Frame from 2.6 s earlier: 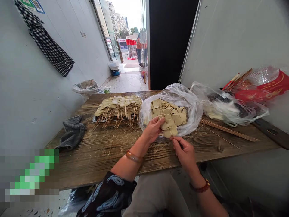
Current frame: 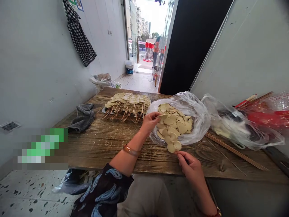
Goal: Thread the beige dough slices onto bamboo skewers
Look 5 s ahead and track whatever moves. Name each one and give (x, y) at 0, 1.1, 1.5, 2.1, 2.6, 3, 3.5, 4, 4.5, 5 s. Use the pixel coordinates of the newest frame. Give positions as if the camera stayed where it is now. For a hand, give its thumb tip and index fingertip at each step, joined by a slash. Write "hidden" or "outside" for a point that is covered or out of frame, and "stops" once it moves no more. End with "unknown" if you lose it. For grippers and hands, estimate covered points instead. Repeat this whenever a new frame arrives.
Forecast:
bamboo skewer with dough slices: (172, 140) (172, 140) (172, 140) (172, 139) (172, 139) (174, 138) (174, 138) (168, 132) (163, 129) (167, 129)
beige dough slice: (162, 116) (164, 118) (164, 119) (166, 121) (167, 120) (169, 123) (170, 123) (165, 123) (161, 121) (168, 122)
left hand: (162, 118)/(162, 116) (164, 119)/(162, 117) (163, 119)/(162, 118) (165, 120)/(164, 119) (165, 122)/(163, 121) (168, 121)/(167, 121) (170, 125)/(169, 124) (162, 114)/(171, 119) (159, 112)/(168, 116) (168, 121)/(172, 120)
right hand: (178, 155)/(174, 154) (179, 157)/(175, 154) (179, 158)/(175, 155) (178, 157)/(175, 153) (178, 156)/(175, 153) (181, 155)/(176, 153) (182, 154)/(177, 153) (172, 147)/(167, 145) (166, 146)/(162, 145) (168, 145)/(164, 144)

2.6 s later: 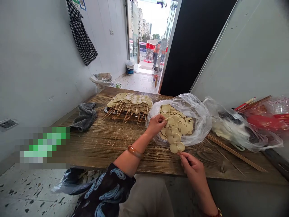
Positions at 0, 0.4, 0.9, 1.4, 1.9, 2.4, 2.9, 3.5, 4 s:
bamboo skewer with dough slices: (175, 140) (177, 139) (177, 139) (171, 132) (166, 130) (170, 130) (172, 131) (167, 132) (172, 131)
beige dough slice: (170, 121) (172, 124) (173, 123) (168, 123) (164, 122) (170, 122) (173, 123) (166, 125) (171, 123)
left hand: (168, 122)/(165, 122) (171, 122)/(170, 122) (173, 125)/(172, 124) (166, 115)/(173, 119) (162, 112)/(171, 117) (171, 121)/(175, 121) (175, 124)/(177, 125) (165, 116)/(167, 116) (168, 118)/(171, 120)
right hand: (181, 156)/(177, 154) (183, 155)/(178, 154) (184, 155)/(179, 154) (176, 148)/(170, 146) (169, 146)/(165, 145) (171, 145)/(167, 144) (172, 144)/(168, 144) (170, 146)/(166, 147) (174, 145)/(169, 145)

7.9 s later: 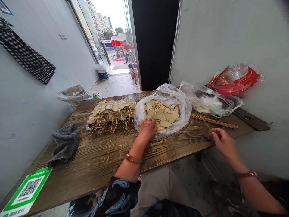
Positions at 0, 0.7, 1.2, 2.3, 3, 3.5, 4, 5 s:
bamboo skewer: (207, 125) (164, 130) (162, 129) (162, 128) (162, 128) (160, 129) (160, 128) (167, 128)
beige dough slice: hidden (155, 123) (156, 118) (158, 118) (158, 120) (158, 121) (160, 122) (165, 126)
left hand: (156, 127)/(156, 125) (157, 125)/(156, 125) (155, 119)/(153, 117) (157, 120)/(155, 118) (158, 120)/(156, 120) (157, 120)/(155, 120) (159, 120)/(157, 120) (165, 122)/(164, 122)
right hand: (213, 133)/(212, 131) (172, 132)/(169, 133) (170, 139)/(165, 136) (169, 138)/(164, 136) (169, 139)/(164, 136) (169, 139)/(164, 136) (169, 138)/(165, 136) (172, 136)/(169, 136)

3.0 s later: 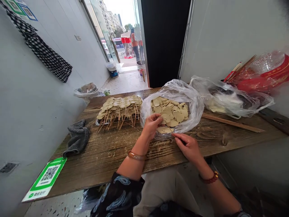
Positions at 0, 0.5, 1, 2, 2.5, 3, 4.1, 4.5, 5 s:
bamboo skewer: (168, 128) (168, 128) (168, 128) (174, 127) (170, 130) (175, 128) (181, 125) (171, 129) (171, 132)
beige dough slice: (165, 118) (164, 119) (166, 120) (171, 125) (168, 121) (177, 125) (183, 121) (172, 129) (172, 134)
beige dough slice: hidden hidden hidden hidden hidden hidden (168, 115) (161, 112) (161, 118)
left hand: (164, 118)/(162, 117) (163, 118)/(162, 118) (165, 118)/(163, 118) (172, 121)/(171, 120) (167, 119)/(166, 119) (176, 125)/(176, 125) (170, 116)/(170, 118) (162, 115)/(160, 112) (161, 118)/(159, 117)
right hand: (176, 139)/(171, 136) (176, 139)/(171, 135) (176, 138)/(172, 135) (180, 136)/(176, 135) (176, 138)/(173, 137) (180, 135)/(176, 135) (190, 131)/(185, 128) (179, 138)/(173, 138) (180, 142)/(175, 141)

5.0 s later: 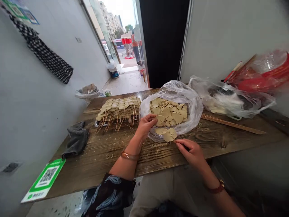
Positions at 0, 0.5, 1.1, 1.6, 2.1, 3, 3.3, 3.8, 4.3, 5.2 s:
beige dough slice: (159, 119) (156, 117) (159, 117) (157, 119) (157, 121) (159, 120) (163, 123) (163, 124) (161, 124) (166, 126)
left hand: (159, 120)/(157, 118) (156, 119)/(154, 118) (160, 121)/(159, 121) (156, 120)/(155, 119) (157, 121)/(155, 120) (159, 122)/(157, 121) (164, 126)/(161, 125) (163, 123)/(167, 124) (164, 123)/(164, 126) (168, 127)/(168, 130)

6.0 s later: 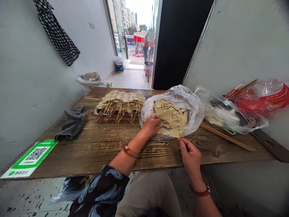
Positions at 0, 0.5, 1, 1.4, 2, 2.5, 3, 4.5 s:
bamboo skewer: (177, 128) (177, 128) (177, 128) (177, 129) (167, 134) stops
beige dough slice: (177, 132) (177, 132) (177, 133) (176, 134) (167, 139) stops
beige dough slice: (177, 124) (176, 124) (176, 125) (175, 125) (165, 129) stops
beige dough slice: hidden hidden hidden (162, 121) (157, 117) stops
left hand: (159, 126)/(162, 123) (159, 123)/(159, 126) (158, 122)/(158, 122) (159, 120)/(159, 120) (156, 117)/(156, 116) stops
right hand: (181, 143)/(178, 139) (181, 142)/(178, 140) (181, 143)/(178, 140) (181, 143)/(178, 140) (174, 147)/(170, 146) stops

